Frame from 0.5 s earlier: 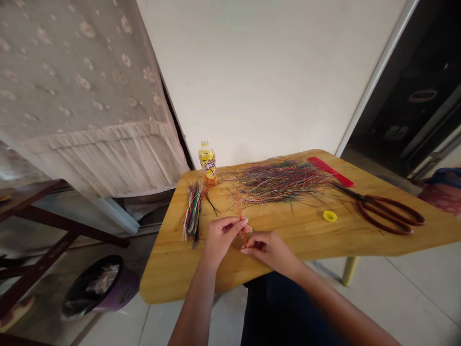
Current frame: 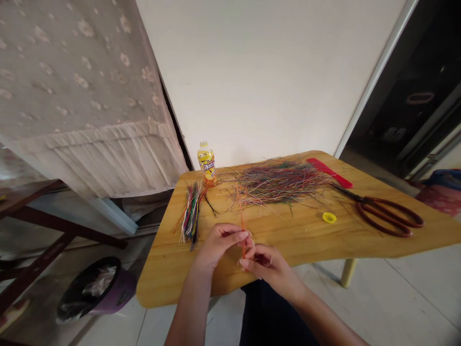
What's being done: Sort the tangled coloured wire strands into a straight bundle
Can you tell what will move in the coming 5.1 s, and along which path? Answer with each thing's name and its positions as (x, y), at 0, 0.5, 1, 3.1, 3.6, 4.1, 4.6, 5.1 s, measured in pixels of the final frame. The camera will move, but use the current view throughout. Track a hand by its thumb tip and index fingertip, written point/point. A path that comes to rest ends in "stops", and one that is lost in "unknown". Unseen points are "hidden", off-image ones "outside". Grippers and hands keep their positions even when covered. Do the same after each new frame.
small bunch of orange wire strands: (243, 237) (244, 229) (215, 194) (201, 180) (209, 183) (207, 186) (212, 187) (243, 219)
left hand: (247, 233)/(249, 238) (249, 235)/(248, 244) (218, 193)/(218, 193) (203, 187)/(211, 190) (219, 185)/(209, 194) (211, 185)/(213, 191) (222, 195)/(219, 195) (251, 219)/(248, 229)
right hand: (242, 261)/(244, 267) (249, 257)/(249, 265) (245, 193)/(242, 196) unknown

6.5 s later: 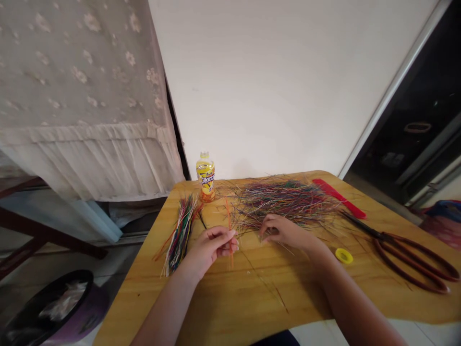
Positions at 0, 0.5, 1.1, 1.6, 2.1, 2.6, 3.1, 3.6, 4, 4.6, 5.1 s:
small bunch of orange wire strands: (230, 234) (229, 236) (244, 239) (242, 236) (236, 232) (245, 233) (234, 228) (248, 236) (248, 233) (256, 224) (259, 222)
left hand: (236, 233)/(234, 237) (235, 232)/(234, 235) (250, 243)/(247, 244) (242, 237)/(240, 240) (239, 229)/(238, 231) (247, 243)/(247, 246) (241, 232)/(239, 237) (249, 249)/(243, 260) (242, 247)/(243, 254) (240, 243)/(245, 246) (239, 236)/(245, 229)
right hand: (263, 240)/(260, 238) (261, 232)/(261, 236) (256, 235)/(254, 239) (252, 233)/(244, 236) (260, 214)/(254, 215) (254, 219)/(253, 224) (255, 222)/(254, 226) (241, 246)/(248, 253) (242, 240)/(249, 253) (244, 230)/(251, 244) (244, 226)/(249, 242)

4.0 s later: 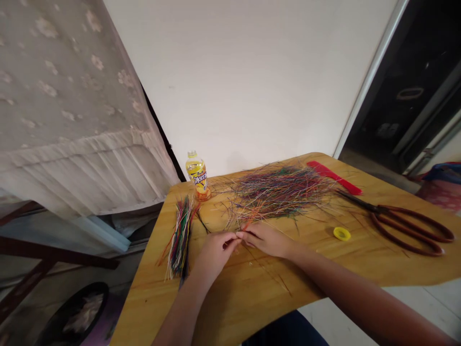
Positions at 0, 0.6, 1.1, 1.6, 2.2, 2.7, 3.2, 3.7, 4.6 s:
small bunch of orange wire strands: (245, 227) (251, 217) (254, 214) (250, 223) (252, 219) (246, 220) (252, 217) (253, 214) (255, 228)
left hand: (240, 241)/(243, 248) (238, 237)/(244, 240) (237, 231)/(242, 223) (246, 241)/(252, 240) unknown
right hand: (238, 234)/(248, 245) (240, 224)/(249, 237) (240, 221)/(247, 236) (243, 234)/(252, 244) (242, 231)/(250, 247) (240, 228)/(252, 240) (244, 223)/(250, 239) (244, 219)/(250, 235) (242, 235)/(249, 250)

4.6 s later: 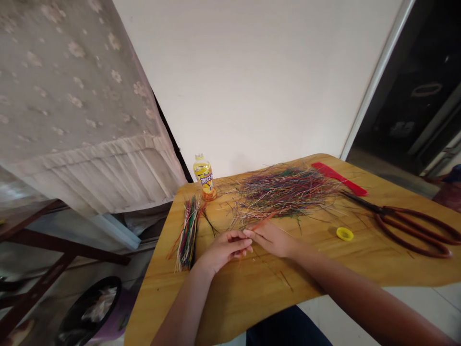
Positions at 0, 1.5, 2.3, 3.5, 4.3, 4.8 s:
small bunch of orange wire strands: (258, 226) (254, 215) (254, 212) (249, 223) (247, 211) (249, 208)
left hand: (252, 241)/(248, 243) (243, 229)/(243, 233) (244, 222)/(243, 235) (242, 224)/(236, 237) (233, 219)/(231, 233) (233, 223)/(235, 234)
right hand: (245, 231)/(252, 247) (245, 222)/(252, 234) (244, 217)/(248, 229) (243, 235)/(245, 240) (241, 225)/(238, 226) (241, 224)/(237, 223)

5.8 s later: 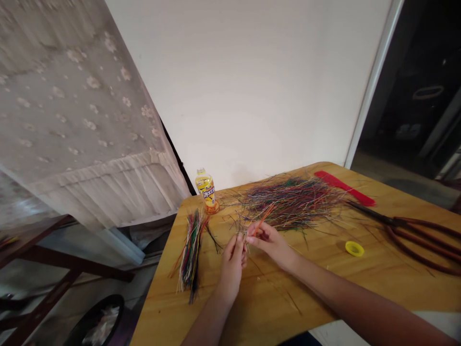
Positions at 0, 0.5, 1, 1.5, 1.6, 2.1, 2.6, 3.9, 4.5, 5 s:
small bunch of orange wire strands: (257, 225) (256, 240) (250, 226) (259, 234) (259, 235) (246, 226) (254, 223) (247, 226) (253, 241) (255, 236)
left hand: (243, 235)/(243, 250) (246, 242)/(239, 254) (239, 237)/(240, 251) (247, 240)/(243, 257) (249, 242)/(243, 259) (235, 237)/(235, 252) (236, 243)/(238, 254) (250, 243)/(250, 256) (257, 253)/(257, 264) (255, 246)/(256, 257)
right hand: (247, 239)/(250, 236) (245, 252)/(244, 248) (241, 244)/(242, 242) (247, 248)/(245, 249) (249, 250)/(245, 251) (245, 243)/(240, 234) (245, 238)/(241, 230) (246, 237)/(247, 233) (247, 247)/(251, 244) (249, 242)/(250, 240)

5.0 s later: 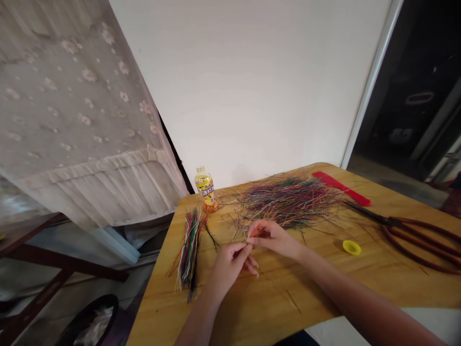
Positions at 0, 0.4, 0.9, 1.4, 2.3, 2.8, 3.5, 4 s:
small bunch of orange wire strands: (255, 235) (257, 235) (256, 238) (255, 223) (262, 238) (265, 220) (257, 231) (262, 224)
left hand: (256, 245)/(256, 255) (249, 247)/(250, 260) (253, 248)/(250, 259) (256, 253)/(258, 258) (262, 248)/(265, 257) (257, 250)/(264, 254) (246, 248)/(256, 248) (247, 247)/(257, 249)
right hand: (249, 241)/(251, 239) (248, 239)/(247, 242) (247, 243)/(247, 249) (250, 234)/(250, 238) (250, 238)/(254, 249) (257, 222)/(266, 237) (252, 230)/(266, 242) (259, 217)/(266, 234)

